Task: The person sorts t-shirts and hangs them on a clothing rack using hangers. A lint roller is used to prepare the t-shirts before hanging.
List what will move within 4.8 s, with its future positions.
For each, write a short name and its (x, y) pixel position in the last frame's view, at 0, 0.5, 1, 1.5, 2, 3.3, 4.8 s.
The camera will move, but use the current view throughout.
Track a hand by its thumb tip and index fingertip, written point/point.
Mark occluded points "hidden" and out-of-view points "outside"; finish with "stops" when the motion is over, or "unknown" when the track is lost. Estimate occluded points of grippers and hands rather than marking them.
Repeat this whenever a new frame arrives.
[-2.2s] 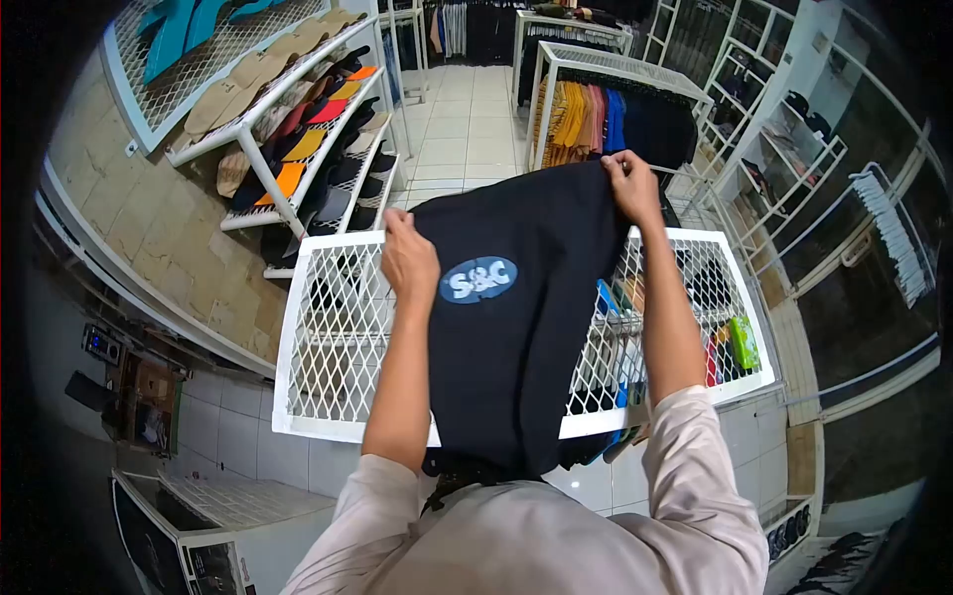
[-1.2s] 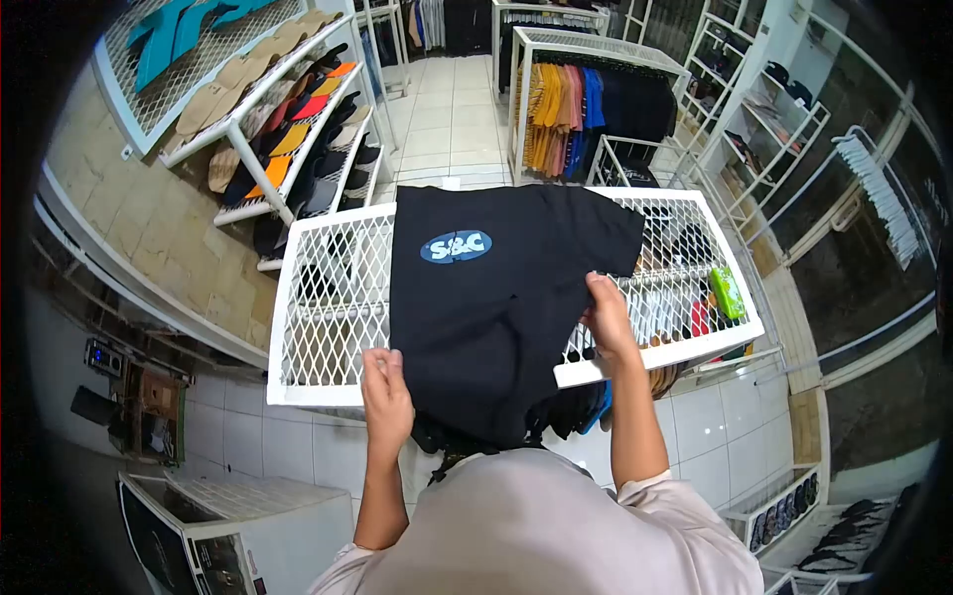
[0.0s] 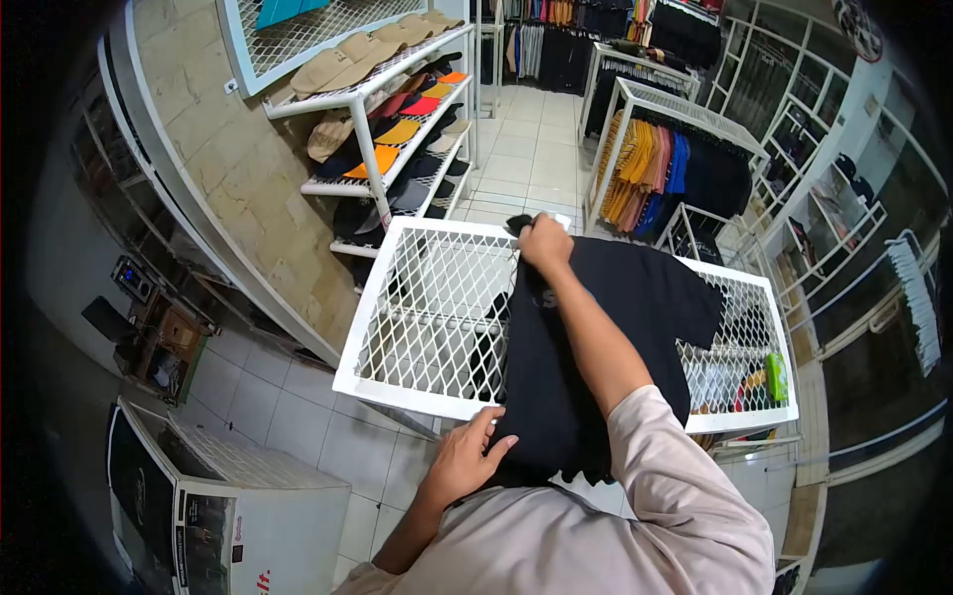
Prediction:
black t-shirt with blue oval logo: (596, 335) (619, 345) (610, 343) (611, 340) (588, 321) (580, 355) (586, 329)
left hand: (514, 440)/(499, 413) (620, 361)/(625, 337) (597, 242)/(581, 242) (602, 236)/(598, 229) (495, 146)/(486, 144) (444, 393)/(439, 392) (493, 274)/(485, 282)
right hand: (526, 229)/(536, 228) (654, 264)/(663, 265) (648, 276)/(657, 274) (648, 276)/(657, 273) (649, 276)/(658, 273) (689, 384)/(697, 378) (676, 302)/(677, 306)

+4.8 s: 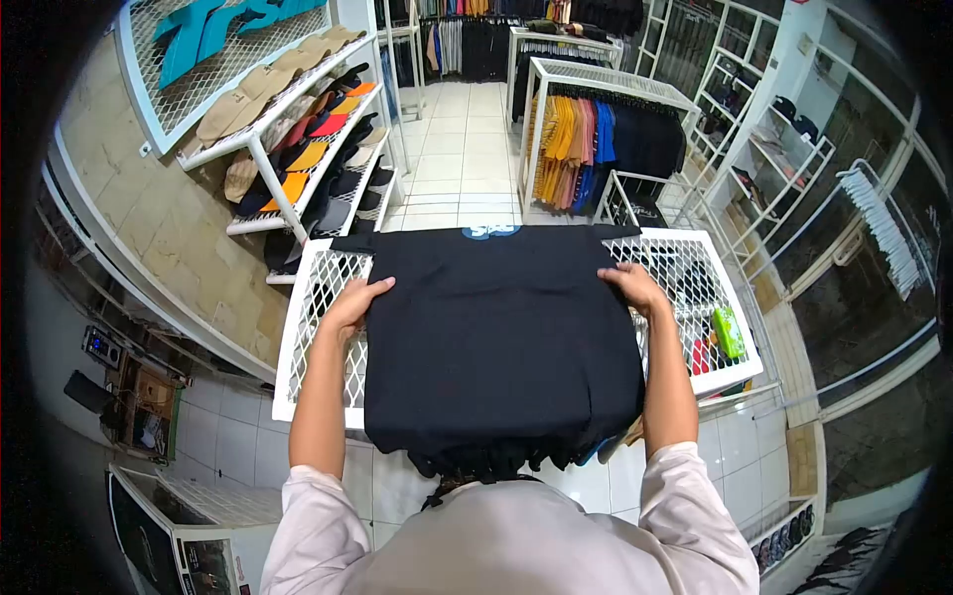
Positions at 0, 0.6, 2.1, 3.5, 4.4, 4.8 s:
black t-shirt with blue oval logo: (499, 320) (499, 320) (502, 329) (469, 356) stops
left hand: (394, 282)/(393, 290) (382, 309)/(395, 312) (365, 373)/(365, 373) (362, 553)/(368, 550) outside unknown
right hand: (597, 274)/(601, 278) (616, 275)/(614, 275) (643, 347)/(645, 327) (397, 542)/(384, 530) outside outside

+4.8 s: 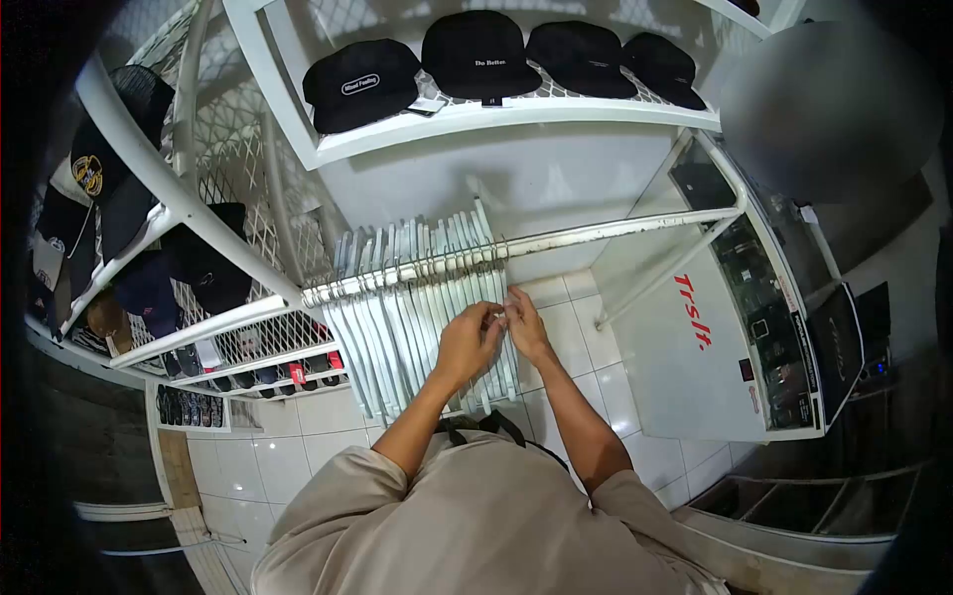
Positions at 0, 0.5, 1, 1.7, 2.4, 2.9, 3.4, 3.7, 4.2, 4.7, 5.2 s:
white hanger with red label: (499, 297) (573, 315) (692, 495) outside outside outside outside outside outside hidden hidden
left hand: (503, 321)/(496, 309) (524, 331)/(520, 316) (670, 472)/(682, 461) outside outside outside outside outside outside outside outside
right hand: (504, 302)/(508, 293) (564, 333)/(574, 321) (680, 521)/(696, 510) outside outside outside outside outside outside outside outside

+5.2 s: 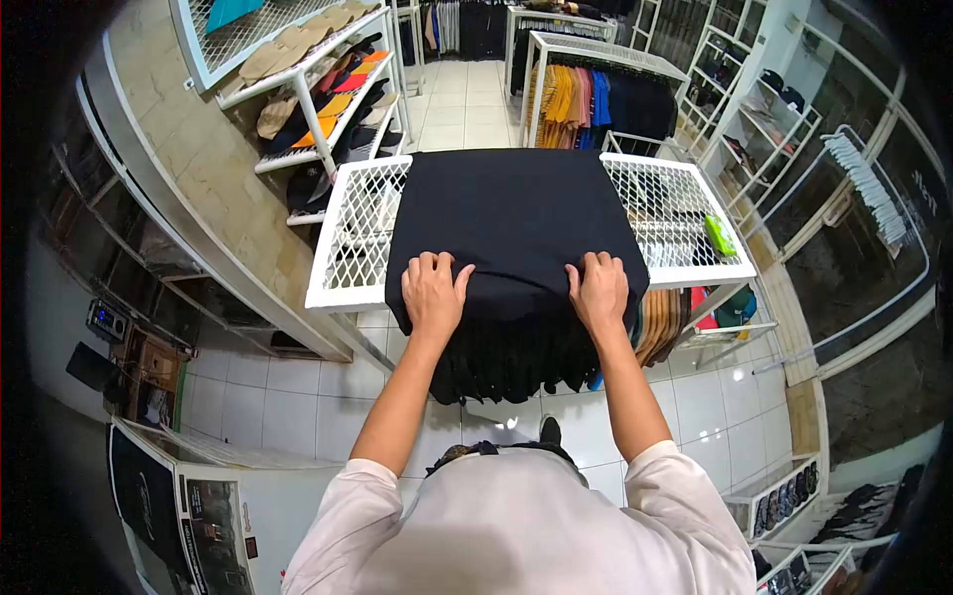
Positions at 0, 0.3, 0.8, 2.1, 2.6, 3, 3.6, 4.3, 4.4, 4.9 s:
black t-shirt with blue oval logo: (514, 226) (512, 224) (510, 228) (506, 228) (507, 237) (506, 235) (506, 232) (505, 249) stops
left hand: (469, 267)/(448, 264) (464, 256)/(441, 247) (452, 241)/(436, 228) (455, 275)/(446, 268) (453, 262)/(446, 248) (452, 249)/(443, 246) (415, 303)/(415, 284) (449, 258)/(438, 264) (449, 251)/(436, 258) (450, 254)/(439, 232)
right hand: (570, 268)/(585, 268) (574, 251)/(590, 247) (571, 236)/(590, 220) (629, 286)/(638, 268) (600, 250)/(607, 244) (550, 244)/(561, 243) (575, 294)/(580, 270) (544, 245)/(555, 249) (542, 241)/(554, 248) (544, 245)/(554, 231)

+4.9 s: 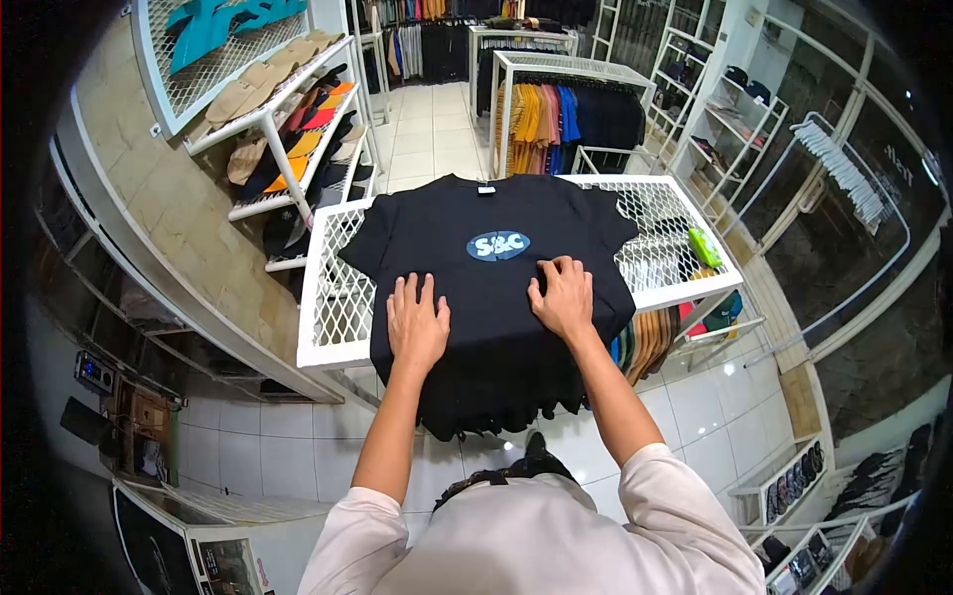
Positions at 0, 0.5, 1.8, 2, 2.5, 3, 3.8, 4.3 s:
black t-shirt with blue oval logo: (494, 286) (490, 274) (489, 259) (500, 284) (410, 442) (429, 589) outside outside
white hanger with red label: hidden hidden (476, 123) (472, 162) (295, 331) (325, 578) outside hidden
left hand: (440, 300)/(426, 277) (444, 289)/(425, 272) (462, 269)/(452, 250) (437, 216)/(406, 176) (287, 388)/(249, 362) outside outside unknown
right hand: (534, 282)/(543, 266) (525, 228)/(531, 218) (484, 59)/(475, 55) (474, 78)/(464, 71) (365, 353)/(363, 328) (371, 577)/(365, 550) outside outside

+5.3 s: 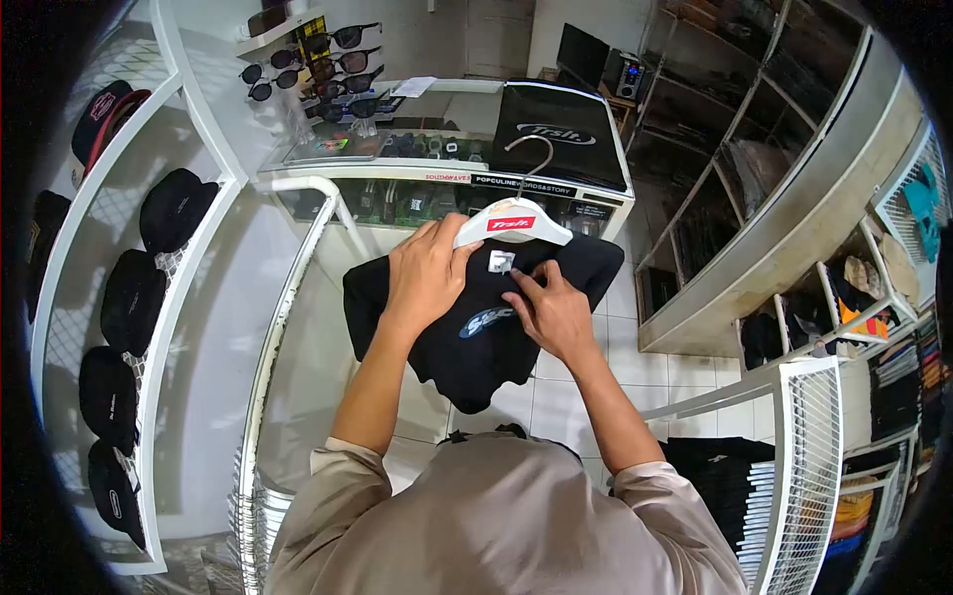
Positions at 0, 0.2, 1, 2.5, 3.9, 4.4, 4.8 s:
black t-shirt with blue oval logo: (479, 324) (488, 319) (708, 463) outside (727, 504) (715, 496) (710, 492)
white hanger with red label: (511, 222) (520, 227) (734, 431) (763, 576) (753, 455) (731, 454) (724, 472)
green lint roller: outside outside outside outside (754, 541) (743, 526) (765, 508)
left hand: (473, 240)/(464, 224) (480, 242)/(472, 228) (747, 448)/(750, 420) (763, 587)/(759, 574) (758, 468)/(755, 450) (730, 473)/(736, 462) (707, 464)/(744, 474)
right hand: (510, 295)/(518, 274) (550, 293)/(562, 265) (724, 492)/(740, 497) outside (744, 535)/(768, 548) (738, 522)/(755, 532) (752, 507)/(781, 505)

